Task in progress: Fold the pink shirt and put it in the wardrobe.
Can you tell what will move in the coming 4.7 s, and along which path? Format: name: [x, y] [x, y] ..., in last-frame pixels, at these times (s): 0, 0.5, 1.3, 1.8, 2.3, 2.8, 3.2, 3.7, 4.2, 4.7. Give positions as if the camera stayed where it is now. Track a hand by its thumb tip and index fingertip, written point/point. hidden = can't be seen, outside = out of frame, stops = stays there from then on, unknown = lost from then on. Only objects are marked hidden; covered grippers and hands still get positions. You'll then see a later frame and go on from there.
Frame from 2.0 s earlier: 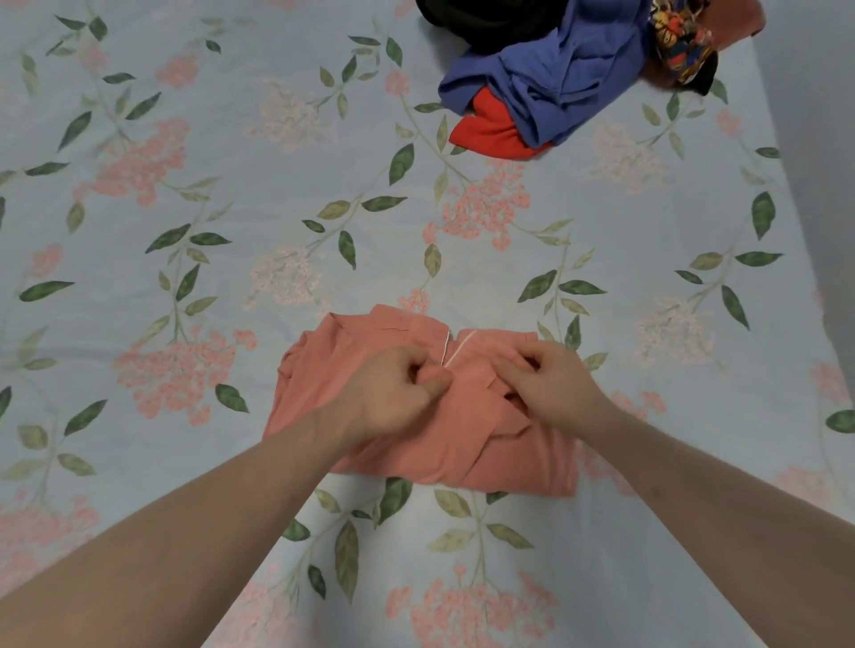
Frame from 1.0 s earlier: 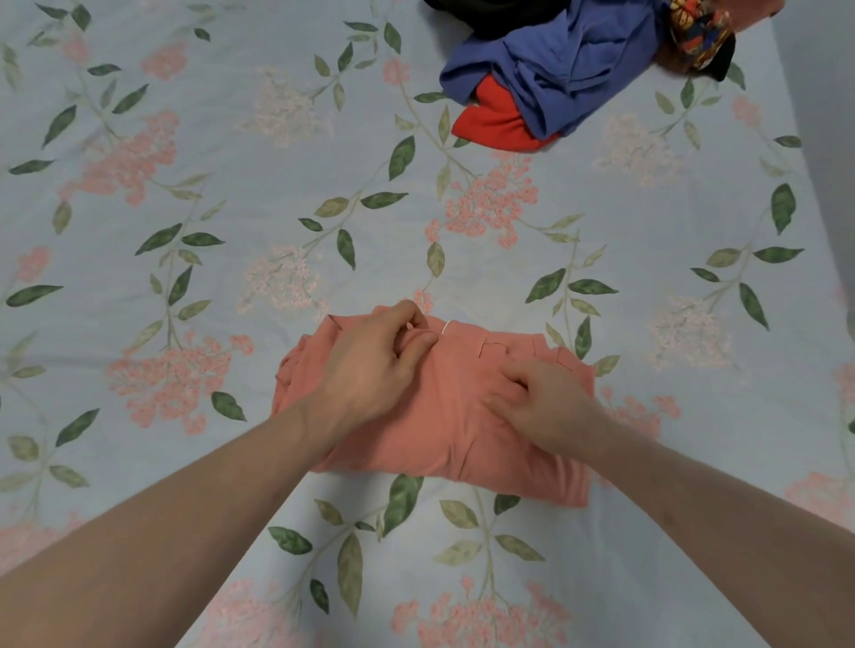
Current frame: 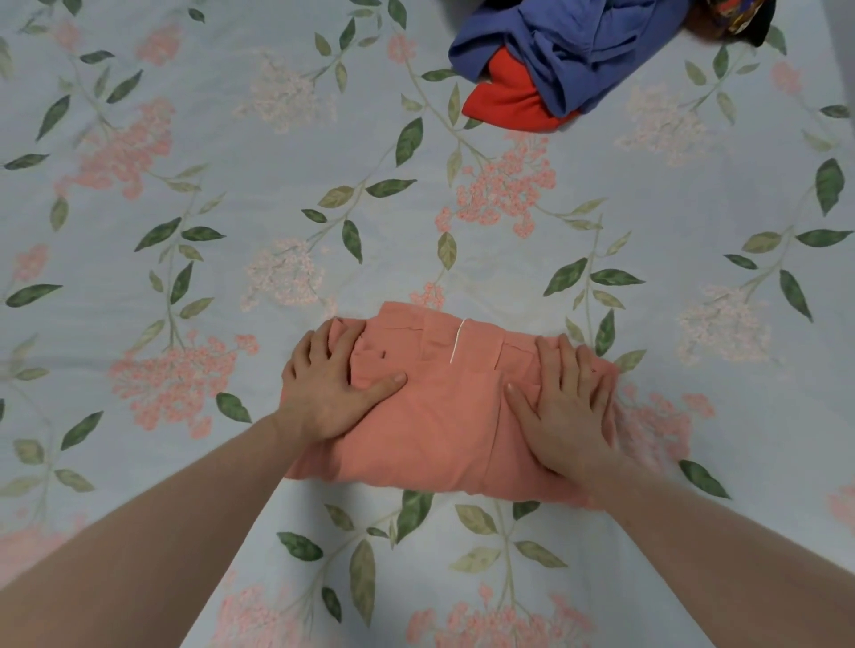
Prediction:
pink shirt: [444, 405] [445, 415] [447, 412] [453, 419] [454, 424] [351, 419] [341, 415] [341, 408] [355, 405] [350, 410]
left hand: [398, 373]/[356, 321] [380, 366]/[366, 381] [488, 430]/[476, 361] [464, 400]/[445, 336] [469, 453]/[463, 413] [380, 397]/[398, 389] [299, 395]/[268, 360] [316, 371]/[284, 324] [333, 369]/[345, 323] [321, 359]/[333, 347]
right hand: [514, 381]/[546, 337] [517, 378]/[538, 344] [597, 415]/[632, 395] [563, 422]/[591, 385] [556, 421]/[577, 383] [383, 395]/[379, 336] [360, 418]/[372, 351] [354, 377]/[374, 326] [362, 371]/[378, 323] [362, 374]/[372, 328]

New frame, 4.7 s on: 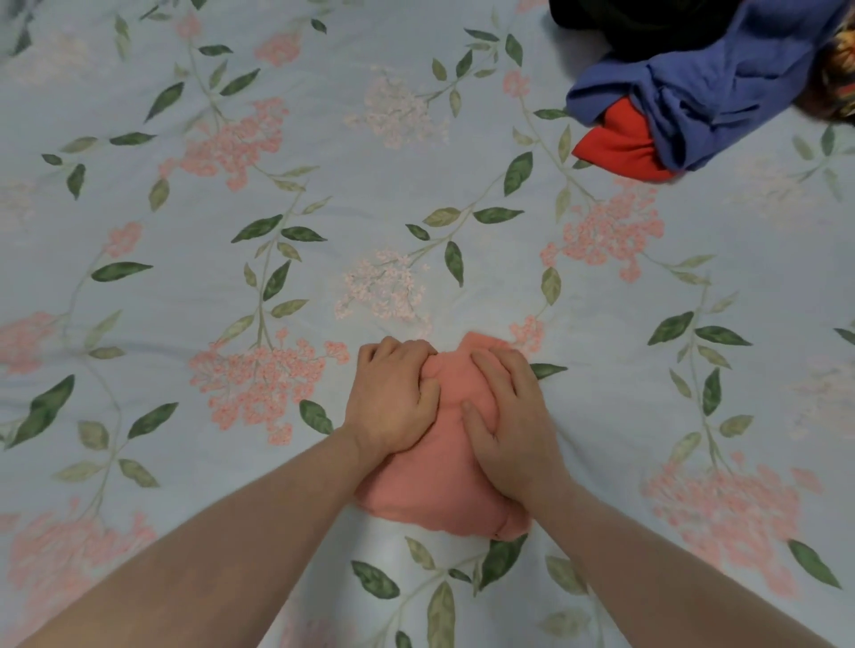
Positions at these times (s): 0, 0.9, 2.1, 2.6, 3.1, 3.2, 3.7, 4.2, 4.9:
left hand: [426, 380]/[433, 368] [406, 420]/[362, 398] unknown
right hand: [470, 403]/[479, 355] [488, 425]/[524, 370] unknown

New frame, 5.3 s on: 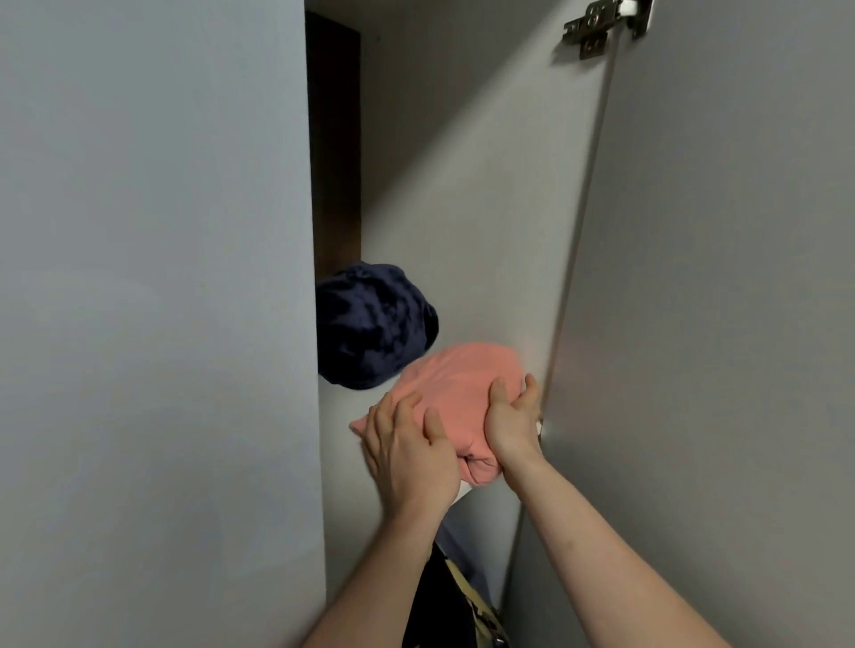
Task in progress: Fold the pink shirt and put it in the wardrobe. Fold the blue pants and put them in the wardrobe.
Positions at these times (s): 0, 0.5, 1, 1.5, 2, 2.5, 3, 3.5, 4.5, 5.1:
pink shirt: [457, 404] [441, 402] [421, 389] [434, 386] [424, 400] hidden hidden hidden hidden hidden
left hand: [426, 411]/[415, 391] [409, 400]/[394, 386] [380, 410]/[380, 388] [425, 421]/[418, 387] [553, 535]/[558, 487] outside unknown
right hand: [502, 378]/[531, 372] [470, 402]/[440, 386] [445, 383]/[429, 369] [513, 429]/[506, 391] [658, 641]/[661, 576] unknown

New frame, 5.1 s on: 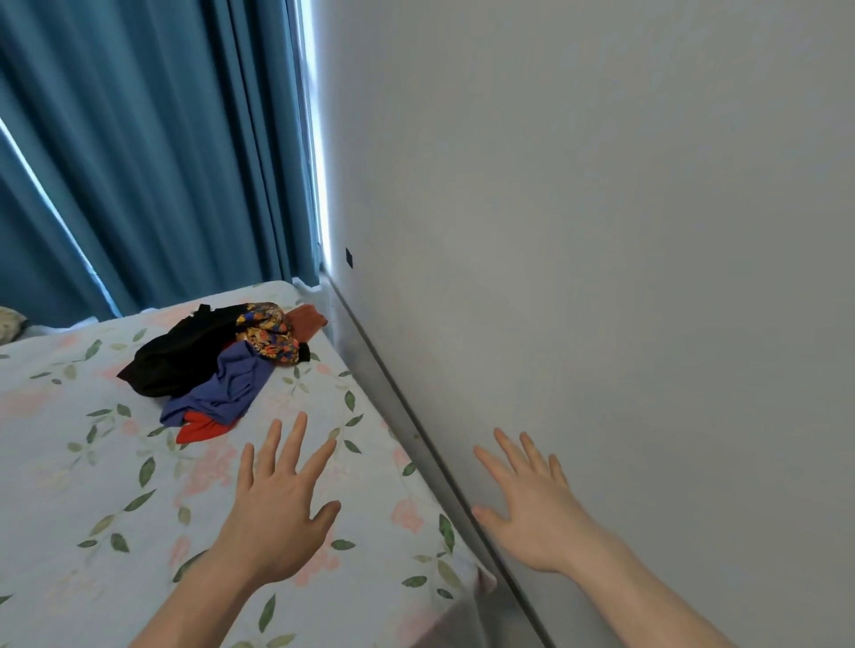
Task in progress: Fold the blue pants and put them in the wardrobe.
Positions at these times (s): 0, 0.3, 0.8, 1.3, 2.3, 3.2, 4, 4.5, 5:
blue pants: [224, 387] [224, 387] [224, 387] [224, 387] [224, 387] [224, 387] [226, 356] [304, 304] [311, 347]
left hand: [342, 490]/[331, 426] [352, 450]/[334, 403] [376, 443]/[338, 410] [345, 433]/[307, 406] [279, 315]/[248, 307] [232, 327]/[209, 330] [245, 342]/[224, 347] [283, 307]/[279, 308] [255, 298]/[274, 297]
right hand: [475, 500]/[477, 440] [467, 441]/[460, 396] [452, 394]/[429, 361] [423, 382]/[399, 351] [323, 295]/[302, 286] [264, 309]/[248, 309] [242, 313]/[235, 314] [258, 226]/[255, 220] [298, 261]/[293, 258]

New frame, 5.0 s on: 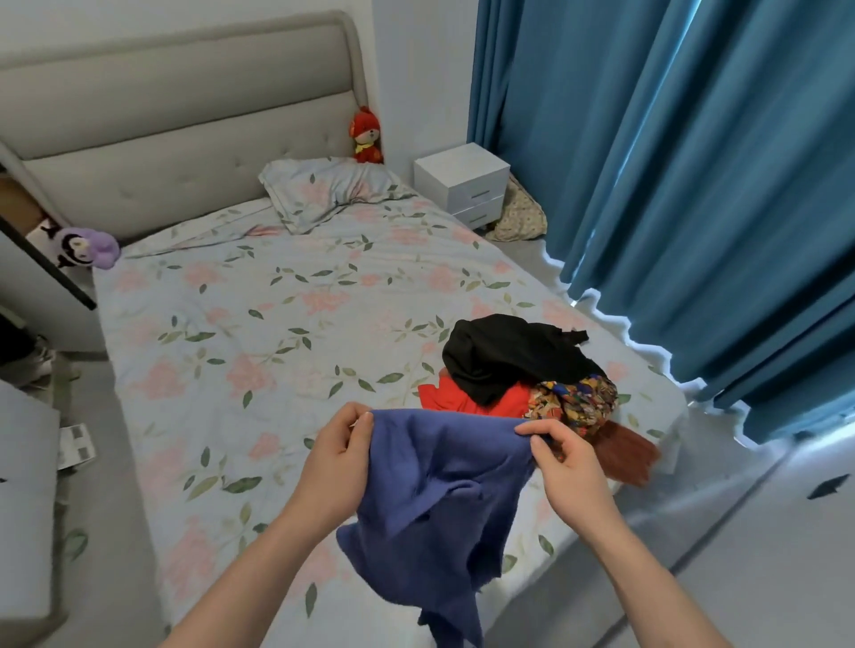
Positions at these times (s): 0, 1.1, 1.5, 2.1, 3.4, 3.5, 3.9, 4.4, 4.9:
blue pants: [434, 508] [318, 537] [290, 588] [168, 605] outside outside [128, 573] [132, 310] [208, 365]
left hand: [363, 416]/[370, 441] [242, 470]/[240, 476] outside/[213, 608] [101, 571]/[67, 596] outside outside [93, 434]/[82, 447] [50, 77]/[61, 102] [97, 290]/[98, 300]
right hand: [534, 439]/[516, 432] [311, 484]/[308, 500] [237, 525]/[219, 525] [81, 604]/[39, 601] outside outside [162, 596]/[134, 608] [150, 218]/[138, 213] [187, 419]/[191, 401]

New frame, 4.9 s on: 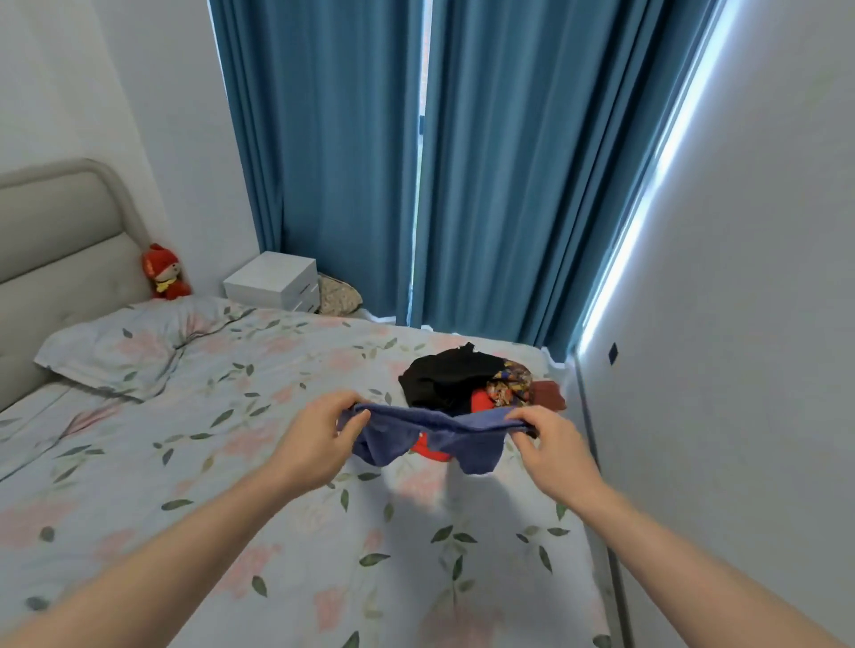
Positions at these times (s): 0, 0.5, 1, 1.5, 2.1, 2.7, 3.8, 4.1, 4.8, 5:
blue pants: [438, 433] [424, 587] [419, 631] [420, 631] [449, 624] [455, 623] [453, 596] [455, 595] [443, 570] [451, 572]
left hand: [363, 410]/[369, 418] outside outside outside outside outside [407, 604]/[378, 552] [407, 607]/[379, 549] [415, 600]/[371, 551] [412, 600]/[371, 550]
right hand: [517, 434]/[504, 426] outside outside outside outside outside [481, 614]/[481, 623] [494, 618]/[497, 614] [444, 517]/[444, 530] [475, 517]/[473, 530]

